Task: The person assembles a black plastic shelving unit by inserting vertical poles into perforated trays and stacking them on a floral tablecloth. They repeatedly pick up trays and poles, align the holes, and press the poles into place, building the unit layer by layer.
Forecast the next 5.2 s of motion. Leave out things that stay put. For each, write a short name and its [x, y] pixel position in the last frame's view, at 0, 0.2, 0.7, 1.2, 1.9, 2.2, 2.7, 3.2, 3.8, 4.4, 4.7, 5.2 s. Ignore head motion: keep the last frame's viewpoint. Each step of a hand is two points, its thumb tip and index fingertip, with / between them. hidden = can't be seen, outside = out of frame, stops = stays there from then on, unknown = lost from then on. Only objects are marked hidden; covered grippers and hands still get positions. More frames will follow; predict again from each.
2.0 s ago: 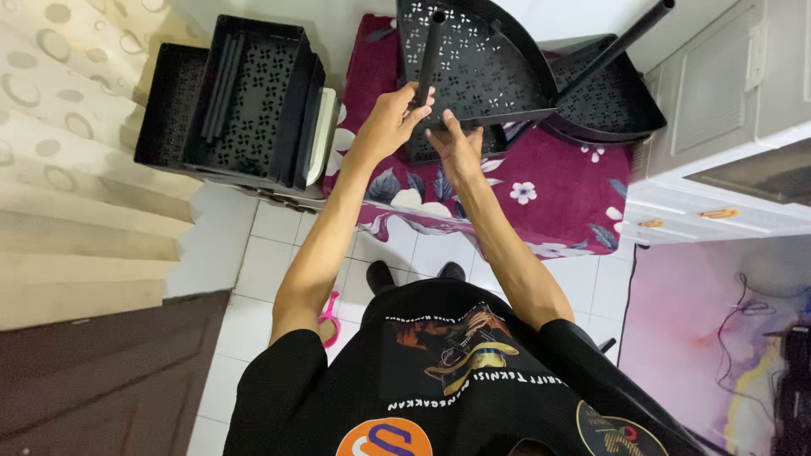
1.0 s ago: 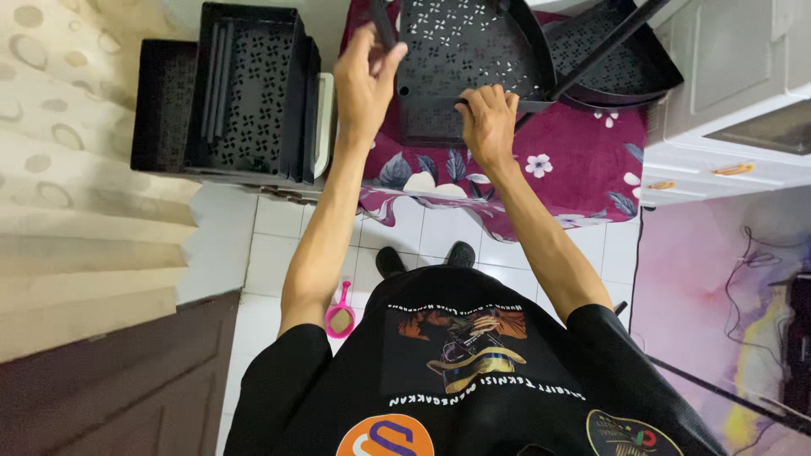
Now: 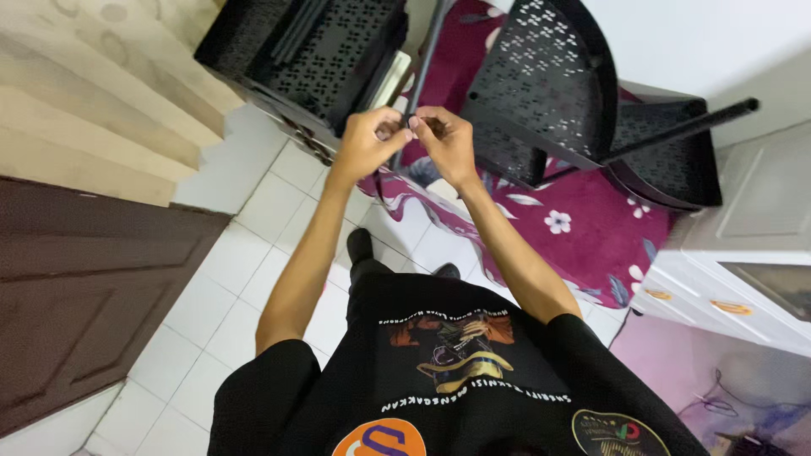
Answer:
black plastic pole: [422, 73] [352, 54] [337, 51] [325, 48] stops
black plastic pole: [682, 130] [682, 130] [682, 130] [682, 130] [682, 130] [678, 158] [661, 155] [669, 157] [661, 159] [648, 160] [648, 153] [629, 101]
black perforated corner tray: [547, 79] [547, 79] [547, 79] [547, 79] [547, 79] [551, 104] [543, 111] [544, 106] [549, 108] [536, 101] [536, 103] [552, 103]
left hand: [408, 136]/[400, 125] [348, 99]/[338, 91] [334, 84]/[321, 78] [350, 69]/[337, 56] [557, 179]/[572, 155] [622, 172]/[651, 149] [615, 176]/[629, 157] [629, 179]/[634, 163] [613, 178]/[625, 159] [607, 182]/[616, 169] [630, 173]/[613, 164] [580, 131]/[564, 119]
right hand: [414, 121]/[413, 116] [373, 111]/[377, 100] [350, 113]/[355, 94] [383, 129]/[388, 114] [579, 190]/[597, 181] [564, 182]/[586, 167] [556, 178]/[576, 165] [556, 180]/[577, 167] [561, 183]/[583, 169] [555, 183]/[568, 174] [555, 183]/[576, 171] [559, 189]/[571, 189]

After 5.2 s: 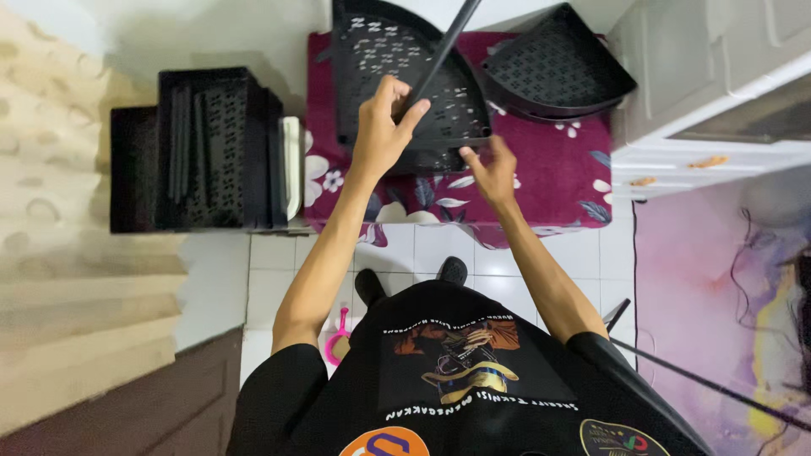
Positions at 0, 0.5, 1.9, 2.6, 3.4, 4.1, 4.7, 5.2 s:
black plastic pole: [438, 53] [308, 112] [205, 143] stops
black plastic pole: outside outside outside outside [504, 131] [510, 134] [508, 137] [499, 169]
black perforated corner tray: [405, 79] [376, 80] [376, 80] [387, 91] [417, 109] [431, 106] [432, 104] [426, 114]
black corner tray with three poles: [424, 157] [424, 157] [424, 157] [409, 145] [309, 82] [310, 118] [309, 116] [307, 103]
left hand: [427, 99]/[407, 96] [290, 163]/[286, 153] [262, 131]/[245, 125] [340, 65]/[339, 69] [426, 130]/[399, 112] [424, 159]/[412, 137] [432, 152]/[408, 143] [431, 168]/[406, 147]
right hand: [465, 147]/[477, 140] [305, 147]/[308, 139] [358, 111]/[359, 102] [477, 103]/[479, 99] [452, 150]/[453, 143] [447, 147]/[455, 139] [439, 151]/[452, 147] [449, 154]/[461, 175]

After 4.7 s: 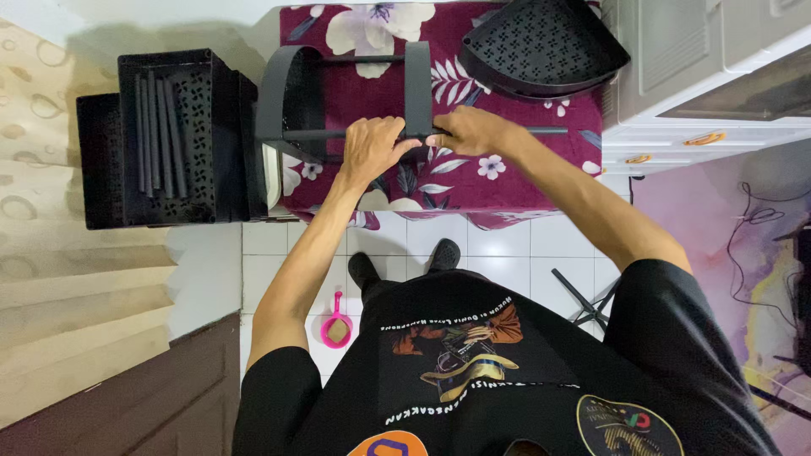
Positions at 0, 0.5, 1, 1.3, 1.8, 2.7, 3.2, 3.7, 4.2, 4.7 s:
black plastic pole: [502, 130] [491, 166] [463, 206] [455, 218] [460, 208] [457, 193] [469, 213] [474, 218] [434, 172] [249, 170]
black perforated corner tray: [418, 95] [413, 106] [421, 120] [427, 122] [423, 122] [429, 122] [427, 127] [428, 128] [424, 138] [414, 133]
black corner tray with three poles: [291, 101] [286, 87] [308, 65] [330, 63] [322, 75] [330, 59] [326, 59] [324, 62] [323, 63] [302, 57]
left hand: [421, 144]/[395, 135] [420, 161]/[392, 139] [410, 167]/[390, 140] [407, 168]/[390, 139] [408, 166]/[390, 135] [415, 165]/[395, 136] [409, 169]/[394, 140] [409, 174]/[396, 142] [416, 187]/[392, 124] [309, 180]/[299, 160]
right hand: [428, 143]/[442, 138] [438, 147]/[452, 170] [419, 177]/[435, 192] [423, 166]/[437, 193] [428, 163]/[444, 187] [428, 175]/[445, 185] [424, 174]/[443, 200] [428, 178]/[448, 202] [445, 173]/[436, 177] [282, 158]/[279, 146]

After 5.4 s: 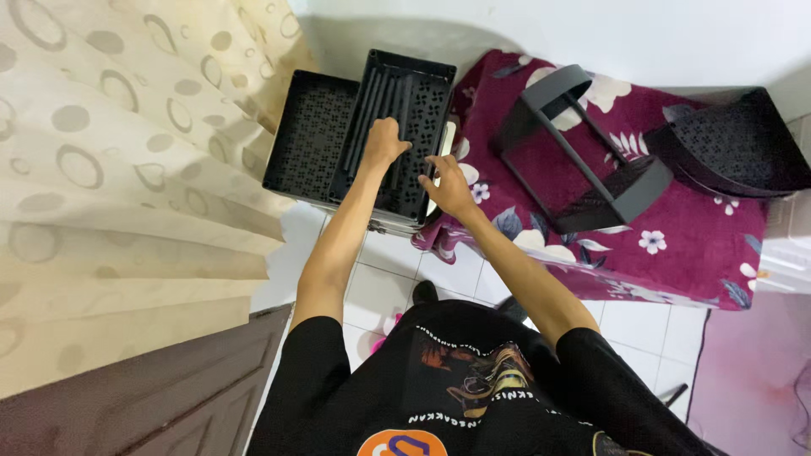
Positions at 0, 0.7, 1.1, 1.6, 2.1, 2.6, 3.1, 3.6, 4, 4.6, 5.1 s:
black plastic pole: [399, 127] [414, 140] stops
black perforated corner tray: [623, 198] [639, 188] [607, 191] [646, 113] [596, 114] [598, 120] [600, 108] [594, 106] [600, 120] [601, 112] [601, 110]
black corner tray with three poles: [542, 108] [563, 101] [541, 104] [558, 172] [566, 222] [609, 239] [604, 217] [582, 222] [573, 241] [624, 233] [617, 229]
left hand: [408, 147]/[392, 137] [520, 164]/[520, 142] [572, 219]/[578, 192] [581, 107]/[556, 98] [514, 124]/[497, 115] [612, 140]/[602, 119] [611, 137]/[592, 127] [608, 134]/[591, 119] [567, 137]/[553, 127] [613, 148]/[629, 105] [613, 143]/[630, 108]
right hand: [421, 179]/[427, 159] [578, 179]/[587, 171] [599, 228]/[604, 224] [628, 218]/[657, 198] [622, 162]/[612, 165] [607, 151]/[613, 159] [608, 147]/[613, 168] [581, 176]/[586, 167] [654, 142]/[641, 150] [638, 139]/[641, 150] [625, 142]/[629, 173]

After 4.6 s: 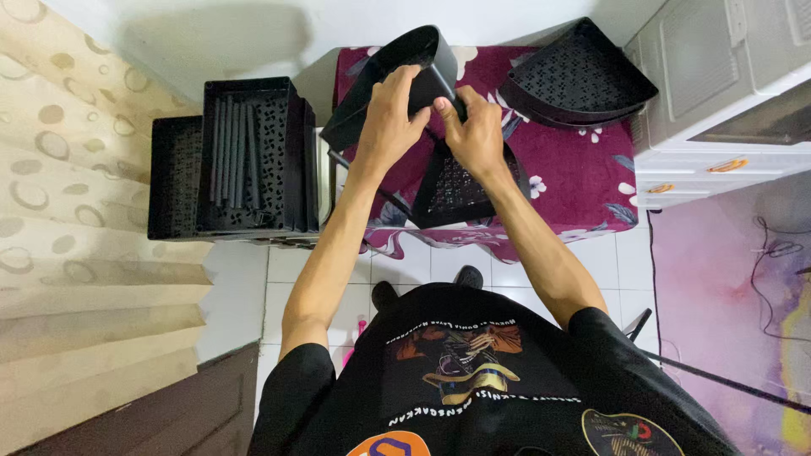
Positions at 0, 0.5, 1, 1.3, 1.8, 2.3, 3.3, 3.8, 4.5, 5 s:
black perforated corner tray: [393, 82] [396, 80] [407, 63] [389, 77] [384, 94] [415, 76] [394, 82] [380, 85] [375, 61] [381, 97]
black corner tray with three poles: [466, 187] [463, 185] [430, 198] [403, 194] [384, 193] [397, 145] [444, 171] [450, 190] [443, 142] [457, 149]
left hand: [429, 110]/[417, 68] [427, 106]/[420, 70] [437, 103]/[406, 65] [377, 120]/[347, 76] [334, 129]/[326, 122] [329, 89]/[330, 74] [440, 125]/[440, 116] [410, 115]/[396, 82] [424, 135]/[427, 106] [423, 166]/[433, 147]
right hand: [435, 97]/[450, 105] [434, 102]/[457, 129] [419, 142]/[416, 145] [447, 130]/[444, 130] [439, 81]/[436, 92] [441, 126]/[443, 118] [479, 116]/[475, 109] [434, 102]/[444, 101] [466, 113]/[470, 114] [496, 143]/[496, 148]

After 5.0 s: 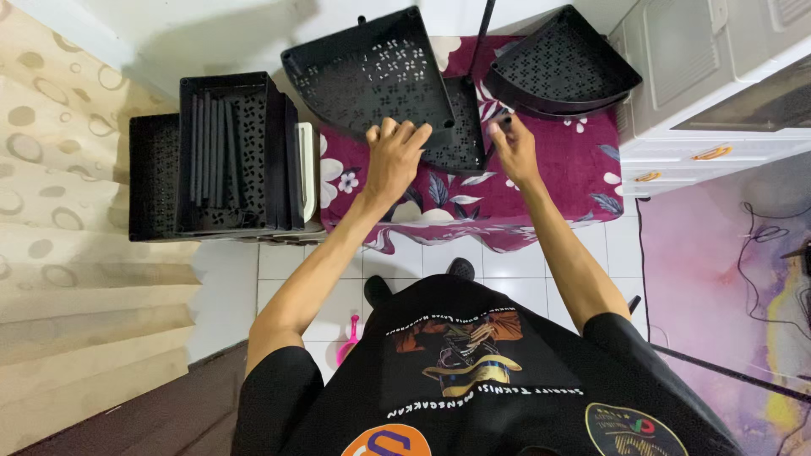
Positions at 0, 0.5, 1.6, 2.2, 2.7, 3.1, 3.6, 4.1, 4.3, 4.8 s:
black perforated corner tray: [376, 79] [392, 70] [400, 106] [467, 82] [573, 46] [564, 37] [571, 30] [571, 37] [579, 33] [565, 37]
black corner tray with three poles: [454, 133] [452, 144] hidden [446, 111] stops
left hand: [420, 149]/[430, 129] [430, 148]/[446, 135] [352, 155]/[350, 142] [426, 155]/[420, 136] [510, 113]/[510, 113] [507, 95]/[509, 93] [522, 93]/[522, 88] [521, 105]/[525, 89] [575, 104]/[571, 72] [411, 162]/[407, 155]
right hand: [492, 126]/[492, 131] [482, 122]/[486, 107] [489, 144]/[510, 108] [503, 157]/[492, 145] [588, 123]/[580, 115] [579, 103]/[573, 95] [581, 99]/[575, 89] [581, 102]/[574, 92] [574, 104]/[580, 79] [474, 154]/[476, 136]

